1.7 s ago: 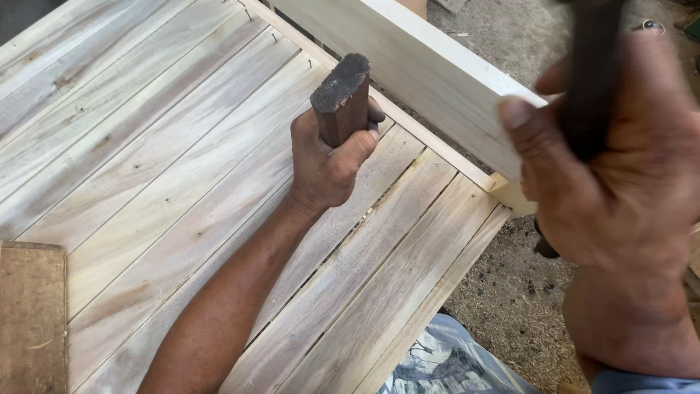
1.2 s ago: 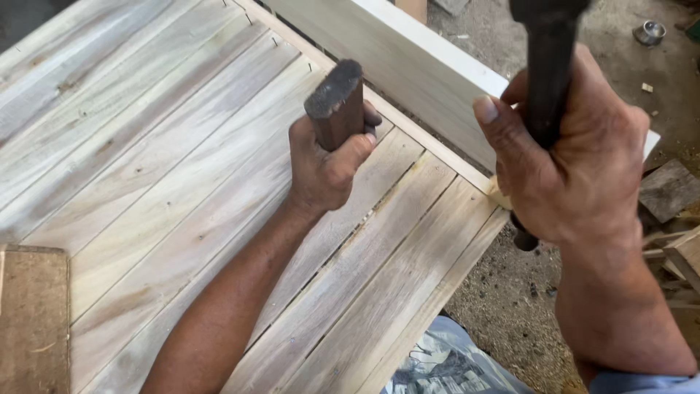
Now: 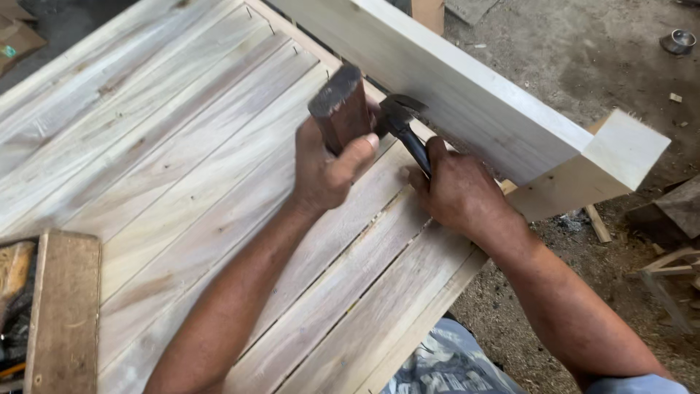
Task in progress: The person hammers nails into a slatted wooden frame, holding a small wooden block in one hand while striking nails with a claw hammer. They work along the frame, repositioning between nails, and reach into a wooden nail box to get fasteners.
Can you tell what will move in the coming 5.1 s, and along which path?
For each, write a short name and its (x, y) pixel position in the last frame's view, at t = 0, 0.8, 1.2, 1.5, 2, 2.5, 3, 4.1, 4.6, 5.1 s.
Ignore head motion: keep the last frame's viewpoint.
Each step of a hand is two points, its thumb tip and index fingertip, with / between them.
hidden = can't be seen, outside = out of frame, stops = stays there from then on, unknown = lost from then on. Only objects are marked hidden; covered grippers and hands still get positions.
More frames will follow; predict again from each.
claw hammer with black handle: (410, 140) (384, 174) (384, 169) stops
reddish-brown wooden block: (341, 109) (272, 206) (283, 244) (290, 251) stops
left hand: (371, 143)/(370, 109) (236, 225)/(238, 206) (260, 304)/(244, 323) (318, 306)/(259, 303) (235, 380)/(174, 386) outside outside outside outside outside
right hand: (411, 172)/(434, 159) (392, 213)/(411, 169) (359, 271)/(350, 236) (319, 321)/(297, 279) (304, 263)/(292, 224) outside outside unknown

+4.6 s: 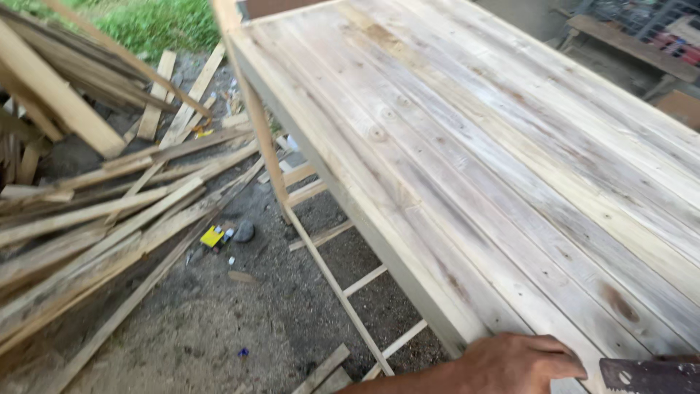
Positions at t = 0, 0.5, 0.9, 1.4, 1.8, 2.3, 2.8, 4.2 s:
left hand: outside/(576, 377) outside outside/(544, 383) outside outside outside outside unknown

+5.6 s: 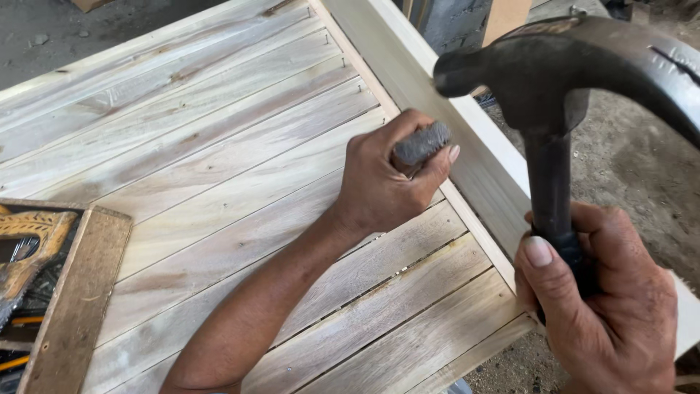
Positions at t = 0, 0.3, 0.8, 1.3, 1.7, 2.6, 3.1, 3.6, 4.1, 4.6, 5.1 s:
claw hammer with black handle: (549, 153) (572, 168) (537, 179) (497, 157) (469, 162) (485, 147) (435, 183) (432, 182) (511, 140) (468, 140) (491, 111)
reddish-brown wooden block: (419, 149) (411, 140) (400, 139) (384, 145) (385, 148) (373, 153) (367, 148) (357, 102) (372, 95) (385, 104) (382, 98)
left hand: (450, 148)/(440, 142) (441, 143)/(434, 140) (433, 144)/(426, 140) (420, 145)/(412, 147) (421, 149)/(413, 151) (414, 149)/(404, 157) (402, 155)/(397, 158) (388, 105)/(383, 112) (402, 103)/(398, 108) (412, 108)/(409, 100) (406, 105)/(402, 107)
right hand: (516, 237)/(522, 230) (529, 239)/(543, 252) (490, 249)/(508, 256) (475, 213)/(483, 231) (462, 214)/(471, 229) (468, 198)/(473, 216) (435, 203)/(445, 224) (431, 205)/(443, 231) (504, 195)/(493, 223) (483, 202)/(483, 218) (508, 174)/(500, 211)

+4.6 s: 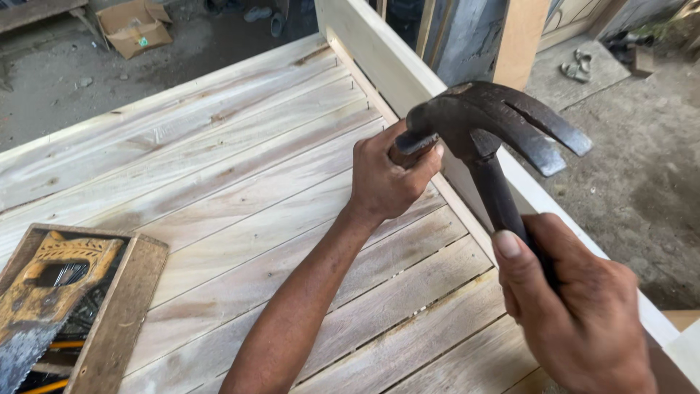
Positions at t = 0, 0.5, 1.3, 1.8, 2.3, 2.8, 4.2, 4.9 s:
claw hammer with black handle: (492, 181) (515, 155) (515, 149) (503, 153) (479, 145) (448, 161) (434, 191) (678, 251)
reddish-brown wooden block: (411, 147) (408, 141) (407, 139) (406, 137) (392, 135) (394, 136) (379, 137) (419, 126)
left hand: (436, 150)/(432, 142) (430, 147)/(425, 148) (427, 152)/(424, 138) (423, 153)/(418, 146) (411, 150)/(406, 142) (413, 150)/(408, 147) (408, 147)/(406, 137) (391, 96)/(381, 80)
right hand: (510, 239)/(510, 255) (535, 213)/(528, 248) (539, 214)/(537, 257) (503, 211)/(498, 239) (460, 188)/(469, 208) (446, 187)/(461, 207) (439, 213)/(453, 235) (693, 317)/(636, 279)

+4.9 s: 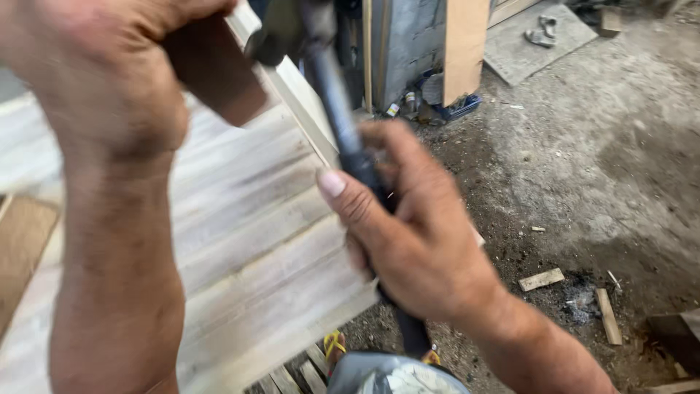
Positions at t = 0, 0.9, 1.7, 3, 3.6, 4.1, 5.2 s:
claw hammer with black handle: (348, 137) (485, 113) outside outside (136, 13) (161, 79) (194, 88)
reddish-brown wooden block: (213, 68) (470, 153) (364, 3) outside outside outside outside
left hand: (164, 39)/(149, 24) (496, 121)/(479, 117) outside outside outside outside outside
right hand: (341, 184)/(344, 170) (479, 160)/(472, 125) (383, 28)/(364, 1) outside outside/(146, 18) (152, 58)/(158, 81) (163, 81)/(172, 98)

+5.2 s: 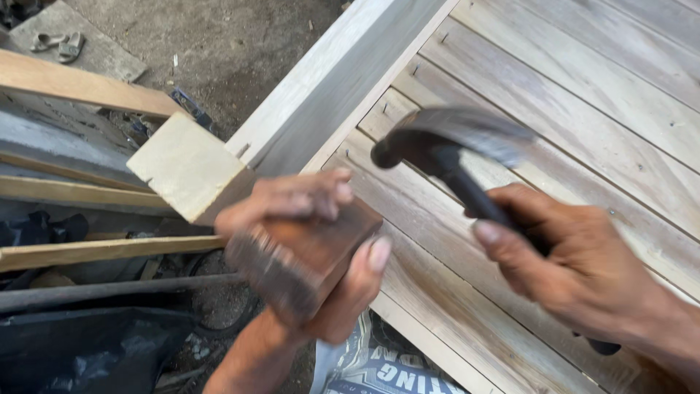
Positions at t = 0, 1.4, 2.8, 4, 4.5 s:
claw hammer with black handle: (465, 186) (544, 144) (425, 154) (429, 144) (403, 159)
reddish-brown wooden block: (304, 252) (354, 147) (323, 216) (322, 219) (310, 220)
left hand: (375, 241)/(297, 208) (427, 172)/(353, 126) (400, 212)/(327, 179) (396, 214)/(325, 179) (387, 218)/(321, 185)
right hand: (482, 237)/(482, 234) (619, 186)/(570, 190) (420, 192)/(434, 174) (396, 173)/(419, 163) (419, 183)/(441, 187)

